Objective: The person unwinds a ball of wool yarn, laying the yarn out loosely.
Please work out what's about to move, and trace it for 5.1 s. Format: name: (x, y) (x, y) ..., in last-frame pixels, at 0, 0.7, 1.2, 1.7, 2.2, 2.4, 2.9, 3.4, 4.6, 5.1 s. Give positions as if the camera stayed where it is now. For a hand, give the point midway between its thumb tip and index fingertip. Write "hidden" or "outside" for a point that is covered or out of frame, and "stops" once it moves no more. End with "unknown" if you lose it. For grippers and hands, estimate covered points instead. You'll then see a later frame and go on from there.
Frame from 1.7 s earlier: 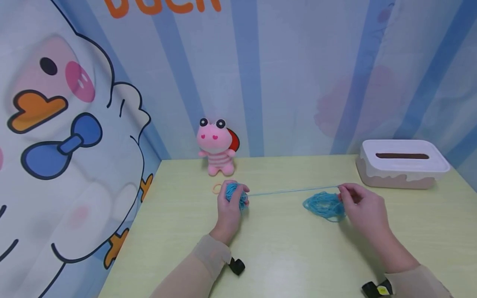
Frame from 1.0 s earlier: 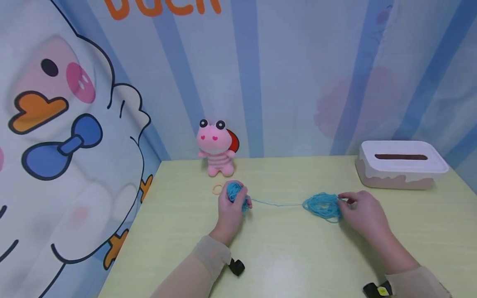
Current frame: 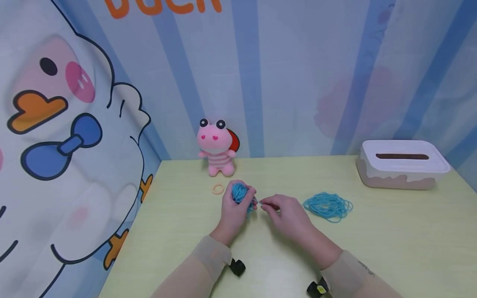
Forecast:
right hand: (258, 200) (275, 196) (289, 193) (300, 189) (315, 188) (322, 187) (342, 190) (325, 188) (288, 183) (320, 181)

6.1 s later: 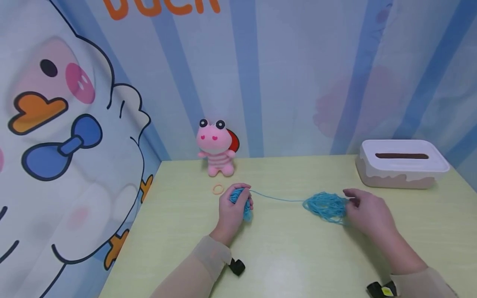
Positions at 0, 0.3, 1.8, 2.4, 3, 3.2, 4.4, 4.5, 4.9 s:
right hand: (336, 192) (297, 189) (300, 188) (329, 187) (336, 190) (336, 190) (285, 193) (272, 194) (259, 195)

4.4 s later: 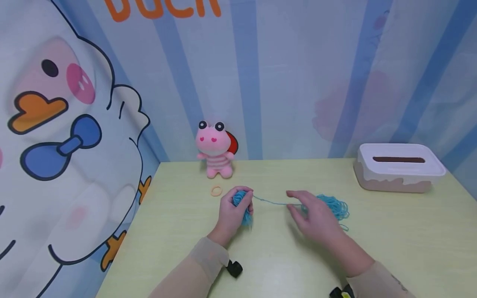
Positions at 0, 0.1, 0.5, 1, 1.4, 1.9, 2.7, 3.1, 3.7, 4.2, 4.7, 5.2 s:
left hand: (251, 189) (251, 189) (252, 189) (249, 188) (248, 188) (247, 187) (240, 182) (246, 182) (250, 185) (248, 184) (245, 184) (245, 189)
right hand: (284, 195) (270, 196) (257, 197) (275, 186) (296, 187) (322, 185) (335, 195) (318, 195) (256, 188) (277, 187) (313, 186) (331, 186)

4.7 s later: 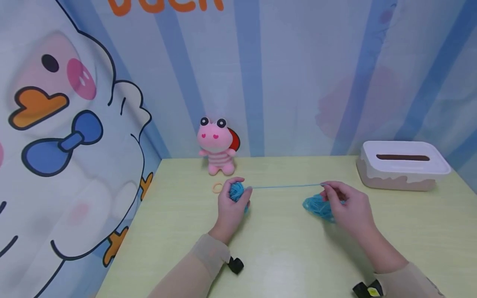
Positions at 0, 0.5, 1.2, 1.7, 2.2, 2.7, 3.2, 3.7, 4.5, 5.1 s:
blue yarn ball: (238, 194) (240, 196) (241, 193) (243, 194) (245, 196) (248, 203) (247, 202) (243, 197) stops
left hand: (247, 181) (247, 186) (243, 180) (247, 181) (249, 181) (249, 183) (259, 190) (253, 183) (248, 185) (248, 181)
right hand: (315, 184) (334, 184) (333, 196) (288, 189) (262, 194) (280, 196) (284, 192) (286, 194) (299, 188) (306, 187)

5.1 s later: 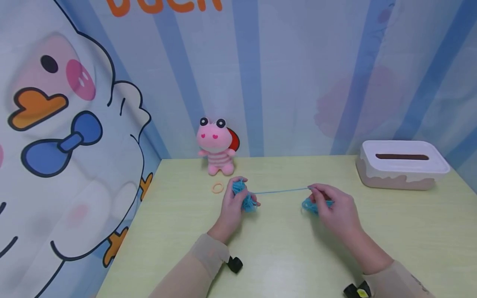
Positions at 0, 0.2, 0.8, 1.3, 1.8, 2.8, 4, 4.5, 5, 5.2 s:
blue yarn ball: (242, 195) (244, 194) (234, 193) (235, 195) (236, 195) (236, 194) (237, 194) (235, 193) stops
loose pile of blue yarn: (317, 205) (317, 205) (317, 205) (317, 205) (322, 205) (313, 187) stops
right hand: (306, 187) (310, 185) (331, 184) (335, 193) (317, 210) (304, 185) (264, 186) (296, 183) (324, 186) (329, 187)

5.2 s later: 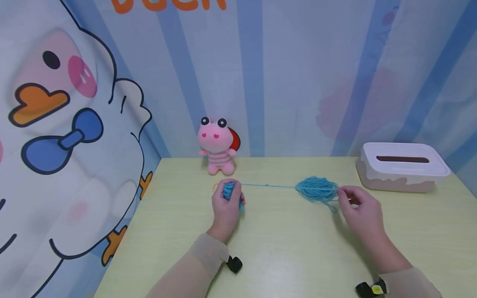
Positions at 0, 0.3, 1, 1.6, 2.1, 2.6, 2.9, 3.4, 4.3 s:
blue yarn ball: (232, 194) (234, 193) (241, 196) (242, 197) (243, 195) (239, 194) (236, 194) (240, 195) (245, 197)
left hand: (240, 180) (243, 181) (249, 183) (250, 185) (249, 182) (245, 179) (243, 180) (244, 178) (250, 179)
right hand: (329, 188) (330, 196) (322, 196) (255, 191) (272, 185) (307, 182) (324, 183) (331, 196) (262, 190)

